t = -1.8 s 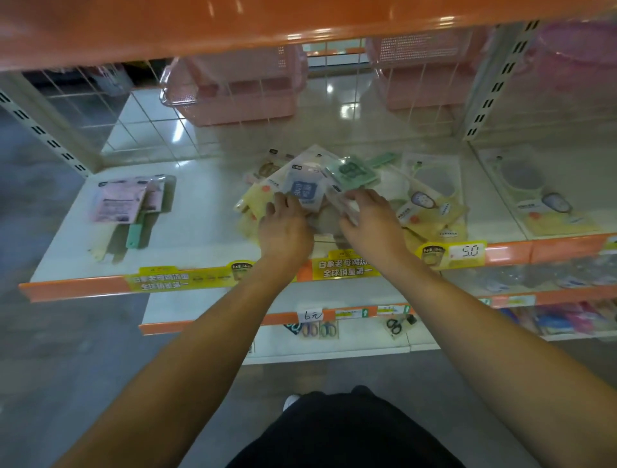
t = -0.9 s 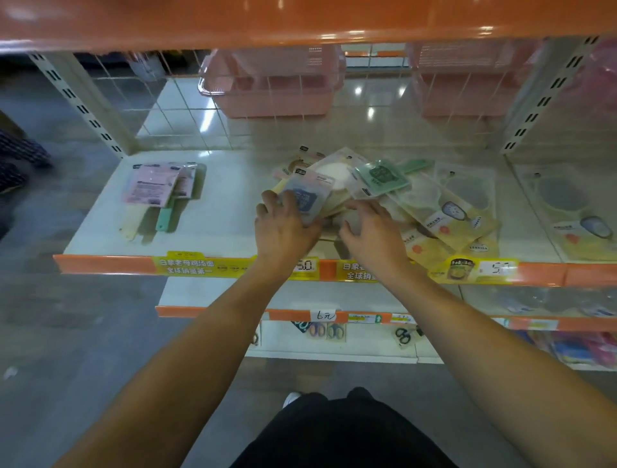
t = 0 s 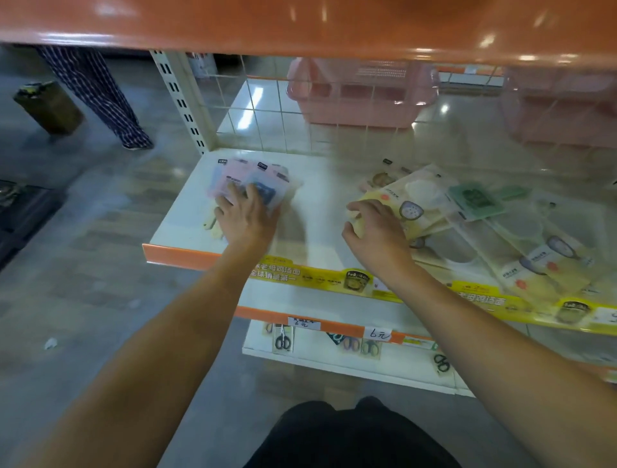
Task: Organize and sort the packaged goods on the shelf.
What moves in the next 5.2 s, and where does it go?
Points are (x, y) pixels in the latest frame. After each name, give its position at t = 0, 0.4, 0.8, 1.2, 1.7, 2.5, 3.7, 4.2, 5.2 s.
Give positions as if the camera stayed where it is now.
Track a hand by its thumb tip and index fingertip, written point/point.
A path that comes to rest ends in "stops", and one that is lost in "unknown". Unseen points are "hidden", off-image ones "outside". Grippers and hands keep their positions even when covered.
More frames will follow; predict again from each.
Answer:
blue square hand mirror in packaging: (260, 193) (275, 199) stops
green square hand mirror in packaging: (476, 200) (476, 200) (476, 200) (476, 200) (487, 198) (482, 213) (272, 196) (279, 211) (279, 211)
left hand: (284, 199)/(249, 196) (358, 187)/(341, 173) (466, 215)/(449, 195) (481, 218)/(465, 197) (494, 221)/(483, 194) (498, 238)/(469, 209) (292, 211)/(260, 205) (376, 187)/(360, 170) (498, 212)/(480, 191)
right hand: (348, 224)/(350, 209) (382, 217)/(389, 191) (479, 235)/(489, 216) (499, 235)/(507, 217) (535, 251)/(542, 232) (517, 246)/(524, 227) (353, 226)/(355, 206) (398, 225)/(404, 203) (515, 245)/(544, 216)

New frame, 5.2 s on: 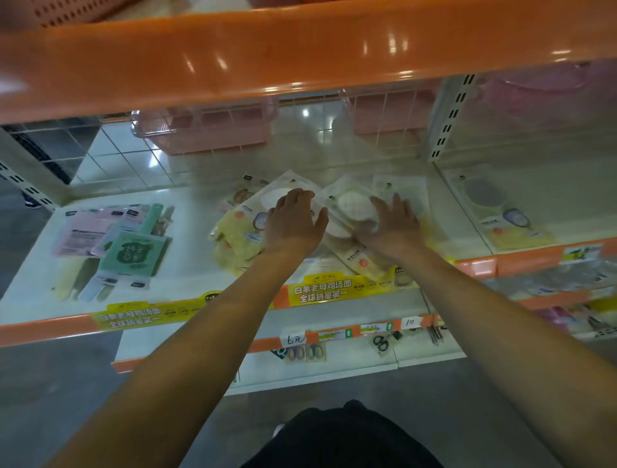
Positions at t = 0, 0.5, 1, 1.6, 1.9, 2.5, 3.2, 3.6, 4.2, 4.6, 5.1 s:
round mirror in yellow packet: (371, 220) (368, 221) (366, 223) (365, 228) (381, 223) (509, 204) (511, 212) stops
round mirror in yellow packet: (351, 251) (351, 251) (351, 251) (351, 251) (351, 251) (351, 251) (351, 251) (346, 242) (342, 242) (342, 242) (334, 240)
left hand: (322, 206)/(310, 190) (332, 213)/(317, 202) (323, 226)/(307, 219) (330, 225)/(320, 215) (349, 220)/(340, 207) (430, 205)/(418, 196) (357, 217)/(342, 208) (310, 232)/(296, 221) (300, 226)/(288, 214) stops
right hand: (354, 230)/(374, 198) (352, 238)/(370, 207) (355, 243)/(367, 203) (350, 248)/(366, 229) (365, 243)/(382, 221) (491, 211)/(511, 200) (395, 215)/(400, 193) (341, 233)/(348, 210) (317, 246)/(346, 212) (318, 227)/(342, 206) (309, 247)/(330, 213)

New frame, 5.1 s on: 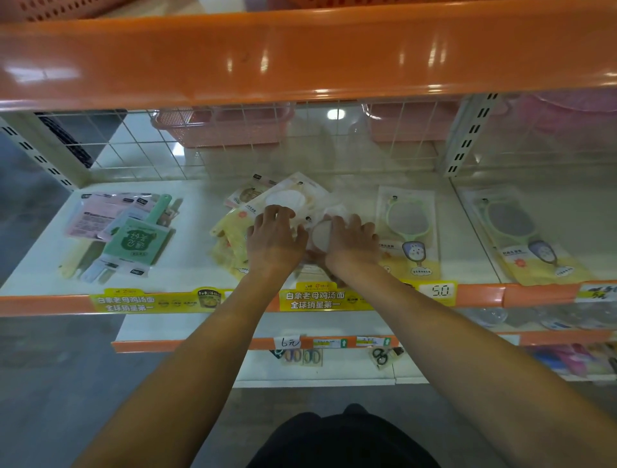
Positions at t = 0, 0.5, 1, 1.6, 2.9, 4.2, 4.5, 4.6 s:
round mirror in yellow packet: (334, 249) (345, 245) (421, 216) (535, 235) (544, 243) stops
round mirror in yellow packet: (410, 234) (410, 234) (410, 234) (410, 234) (411, 234) (401, 226) (408, 233) (409, 233)
left hand: (299, 227)/(290, 216) (308, 224)/(298, 214) (371, 213)/(359, 197) (422, 224)/(411, 205) (348, 225)/(337, 206) (346, 224)/(338, 212) (350, 223)/(342, 211) (352, 223)/(343, 213)
right hand: (307, 253)/(333, 220) (329, 243)/(336, 220) (399, 211)/(415, 192) (494, 229)/(516, 215) (377, 227)/(405, 212) (378, 239)/(392, 216) (377, 241)/(395, 221) (378, 240)/(395, 223)

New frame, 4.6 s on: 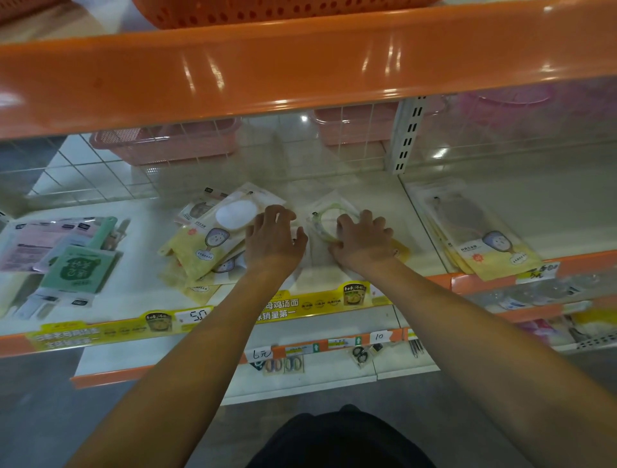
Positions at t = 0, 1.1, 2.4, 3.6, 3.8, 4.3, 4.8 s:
round mirror in yellow packet: (353, 234) (370, 218) (481, 218) (505, 216) stops
left hand: (300, 230)/(291, 220) (335, 225)/(327, 209) (387, 229)/(377, 213) (194, 268)/(185, 250) (186, 266)/(178, 249) (180, 256)/(169, 241) (192, 252)/(186, 237)
right hand: (329, 244)/(345, 225) (358, 230)/(371, 213) (434, 213)/(446, 193) (225, 258)/(238, 236) (219, 257)/(231, 235) (202, 256)/(207, 229) (213, 241)/(239, 253)

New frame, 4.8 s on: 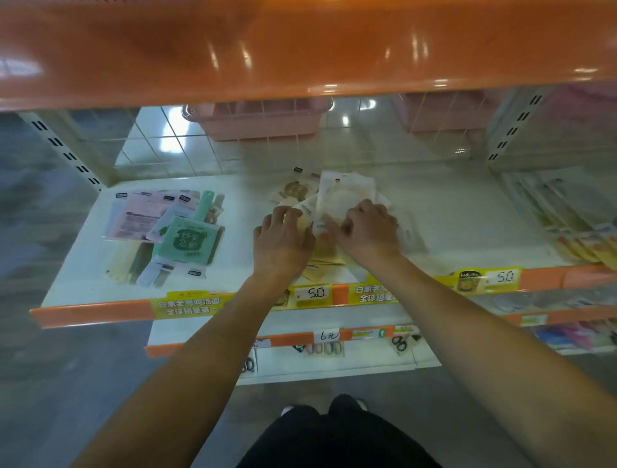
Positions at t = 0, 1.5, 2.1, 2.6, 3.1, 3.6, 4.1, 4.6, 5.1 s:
round mirror in yellow packet: (341, 214) (363, 215) (497, 213) (569, 214) (598, 210) stops
left hand: (308, 229)/(297, 215) (337, 220)/(330, 204) (473, 217)/(462, 201) (522, 216)/(509, 202) (519, 214)/(507, 201) (436, 224)/(413, 212) (343, 230)/(329, 215) (321, 230)/(308, 211) (312, 228)/(299, 213)
right hand: (327, 220)/(348, 234) (356, 222)/(368, 202) (492, 220)/(501, 211) (560, 226)/(565, 207) (558, 215)/(561, 202) (445, 223)/(443, 207) (365, 229)/(369, 211) (340, 228)/(347, 210) (331, 242)/(323, 219)

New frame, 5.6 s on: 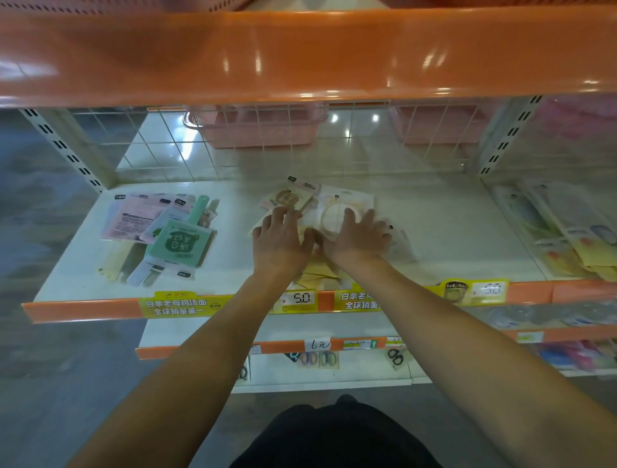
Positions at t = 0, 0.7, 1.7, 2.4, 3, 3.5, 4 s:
round mirror in yellow packet: (337, 234) (341, 236) (506, 224) (534, 231) (522, 234) stops
round mirror in yellow packet: hidden hidden (346, 249) (346, 249) (346, 249) (349, 246) (358, 236)
left hand: (308, 231)/(297, 216) (300, 228)/(291, 214) (458, 225)/(448, 210) (450, 232)/(438, 218) (326, 233)/(315, 217) (300, 237)/(291, 222) (313, 229)/(303, 215)
right hand: (314, 232)/(348, 216) (325, 233)/(340, 214) (487, 225)/(500, 213) (474, 220)/(490, 202) (354, 230)/(364, 211) (321, 238)/(335, 224) (330, 248)/(336, 234)

